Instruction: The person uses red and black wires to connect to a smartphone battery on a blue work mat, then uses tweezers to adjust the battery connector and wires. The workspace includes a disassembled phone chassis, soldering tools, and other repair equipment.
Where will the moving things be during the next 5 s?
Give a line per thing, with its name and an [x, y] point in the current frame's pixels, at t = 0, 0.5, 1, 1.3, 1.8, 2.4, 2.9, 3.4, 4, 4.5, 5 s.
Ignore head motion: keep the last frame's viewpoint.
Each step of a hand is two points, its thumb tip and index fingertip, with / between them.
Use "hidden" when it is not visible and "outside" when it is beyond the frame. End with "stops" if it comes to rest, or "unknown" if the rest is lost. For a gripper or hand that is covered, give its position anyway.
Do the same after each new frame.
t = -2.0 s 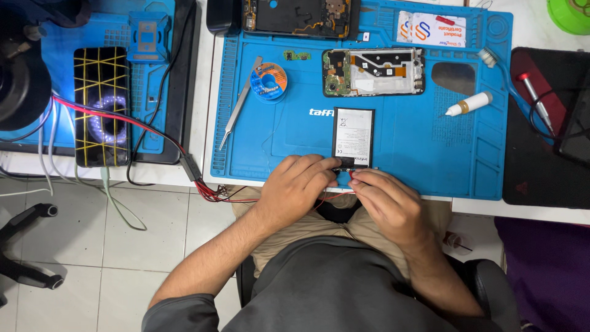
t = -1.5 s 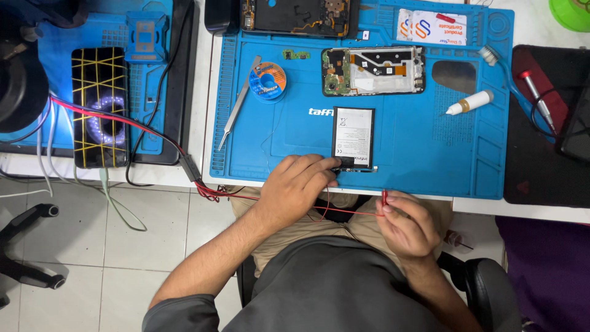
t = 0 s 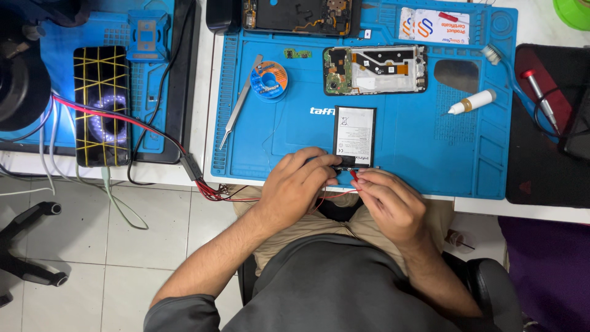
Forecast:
red alligator clip lead: [354, 175] [354, 175] [366, 182] [358, 179] [357, 176] [347, 221] [333, 233] [330, 231] [331, 229] [335, 226] [338, 229]
black alligator clip lead: [336, 171] [337, 171] [332, 173] [334, 177] [310, 171] [258, 136] [268, 143] stops
metal tweezers: [242, 101] [242, 101] [242, 101] [242, 101] [242, 101] [242, 101] [229, 85] [317, 159] [337, 119] [324, 122] [322, 123]
left hand: [333, 183]/[328, 176] [334, 184]/[328, 177] [328, 176]/[326, 171] [327, 179]/[328, 174] [313, 177]/[313, 170] [237, 184]/[264, 157] [214, 110]/[209, 89] [290, 140]/[312, 142] [333, 101]/[344, 109] [304, 110]/[324, 110] [307, 104]/[320, 102]
right hand: [355, 183]/[362, 181] [355, 183]/[363, 183] [363, 182]/[378, 185] [356, 180]/[367, 177] [356, 176]/[368, 172] [340, 226]/[342, 225] [330, 237]/[326, 235] [332, 232]/[328, 229] [332, 232]/[332, 227] [334, 229]/[335, 224] [340, 227]/[338, 222]

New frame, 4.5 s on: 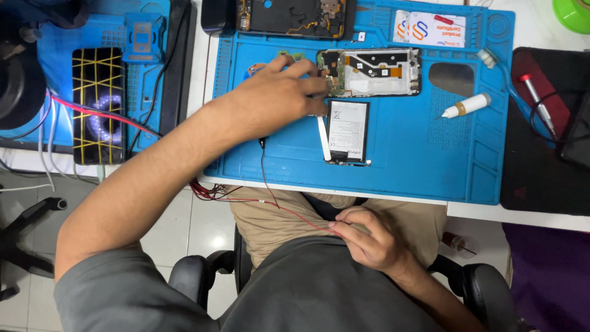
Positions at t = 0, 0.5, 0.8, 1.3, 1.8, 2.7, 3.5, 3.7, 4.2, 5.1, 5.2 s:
red alligator clip lead: [332, 225] [336, 228] [336, 226] [338, 225] [352, 221] [366, 184] [355, 174] [351, 177] stops
black alligator clip lead: [263, 141] [263, 141] [263, 141] [263, 141] [263, 141] [275, 141] [326, 171] [327, 173] [331, 171] stops
metal tweezers: [321, 122] [318, 122] [330, 136] [334, 128] [339, 121] [342, 113] stops
left hand: [301, 109]/[321, 109] [304, 104]/[317, 102] [312, 120]/[325, 115] [324, 124]/[338, 127] [329, 117]/[342, 120] [254, 148]/[277, 132] [321, 182]/[319, 174] [324, 185]/[321, 182] [331, 182]/[328, 175] [327, 185]/[328, 178] [326, 185]/[329, 178]
right hand: [331, 228]/[332, 223] [337, 226]/[335, 221] [339, 225]/[336, 222] [341, 224]/[339, 220] [355, 213]/[351, 212] [367, 188]/[368, 187] [354, 180]/[361, 178] [348, 182]/[356, 179] [349, 177]/[355, 175] [347, 178]/[352, 173] [347, 179]/[351, 173]

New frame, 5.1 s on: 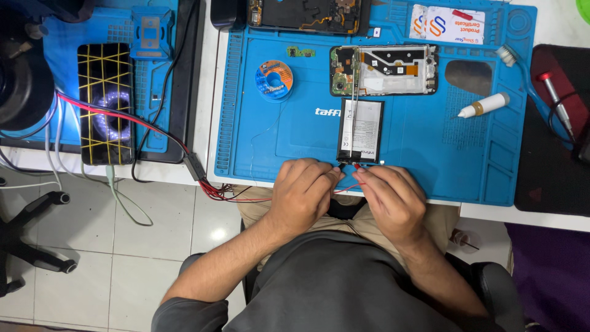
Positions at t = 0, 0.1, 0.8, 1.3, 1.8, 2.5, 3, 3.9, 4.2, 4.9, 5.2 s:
red alligator clip lead: [358, 168] [358, 168] [357, 168] [358, 168] [395, 193] [356, 166] stops
black alligator clip lead: [341, 167] [342, 167] [339, 166] [339, 166] [340, 165] [339, 165] [339, 165] [335, 166] [329, 168] [340, 165] [340, 165]
left hand: [336, 180]/[337, 173] [335, 181]/[338, 173] [331, 182]/[339, 173] [330, 184]/[338, 174] [338, 182]/[339, 174] [336, 180]/[337, 173] [336, 181]/[338, 173] [330, 176]/[325, 175] [328, 179]/[320, 177] [339, 177]/[335, 173] [336, 178]/[337, 172]
right hand: [356, 174]/[361, 168] [356, 174]/[361, 168] [355, 176]/[359, 169] [360, 177]/[364, 172] [387, 194]/[395, 200] [358, 174]/[360, 168] stops

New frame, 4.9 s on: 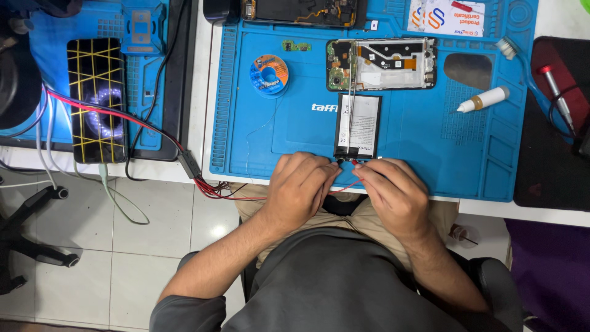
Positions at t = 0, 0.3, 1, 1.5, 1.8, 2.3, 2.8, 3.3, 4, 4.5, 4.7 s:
red alligator clip lead: [356, 163] [355, 164] [354, 164] [354, 165] [385, 182] [366, 165] [357, 162] [357, 162] [356, 164] [387, 174] [370, 166]
right hand: [357, 173]/[359, 166] [357, 174]/[359, 165] [358, 174]/[358, 166] [357, 175]/[358, 166] [374, 180]/[382, 187] [374, 168]/[377, 166] [365, 163]/[368, 160] [366, 164]/[368, 162] [367, 166]/[367, 164] [382, 180]/[389, 179] [379, 167]/[381, 163]

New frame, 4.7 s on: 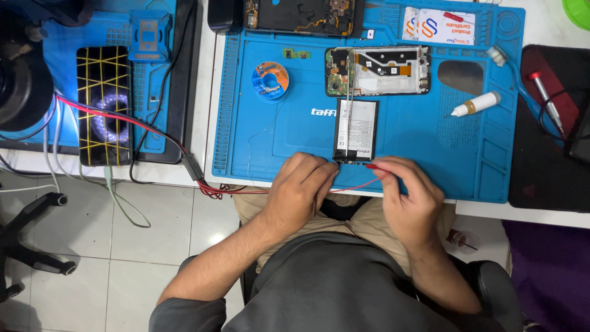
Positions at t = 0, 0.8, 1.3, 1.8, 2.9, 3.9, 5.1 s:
red alligator clip lead: [372, 166] [356, 163] [355, 163] [354, 164] [362, 162] [357, 161] [355, 162]
black alligator clip lead: [336, 164] [337, 164] [337, 164] [337, 165] [328, 151] [339, 156] [338, 158]
left hand: [333, 178]/[335, 166] [334, 178]/[336, 166] [334, 178]/[335, 167] [333, 178]/[336, 168] [323, 153]/[328, 144] [329, 157]/[338, 150] [327, 159]/[335, 152]
right hand: [380, 167]/[382, 163] [368, 160]/[362, 157] [369, 162]/[359, 156] [366, 162]/[358, 156] [370, 161]/[370, 156] [372, 158]/[363, 154] [369, 160]/[359, 157]

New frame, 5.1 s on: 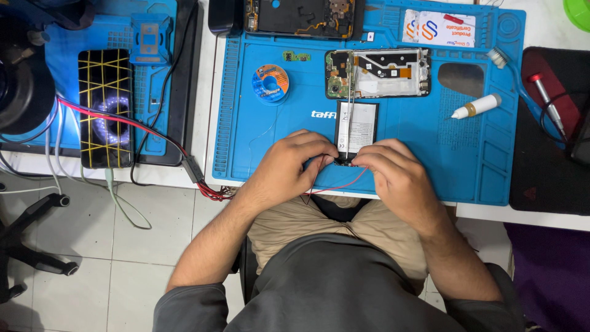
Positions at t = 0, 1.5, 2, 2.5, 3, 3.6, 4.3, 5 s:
red alligator clip lead: [355, 164] [378, 169] [360, 172] [356, 170] stops
left hand: [327, 160]/[335, 154] [326, 168]/[331, 155] [331, 183]/[329, 179] [332, 180]/[333, 172] [331, 180]/[334, 170] [328, 184]/[334, 170] stops
right hand: [369, 162]/[359, 159] [380, 174]/[386, 167] [366, 178]/[370, 169] [363, 173]/[364, 166] [359, 174]/[359, 165] stops

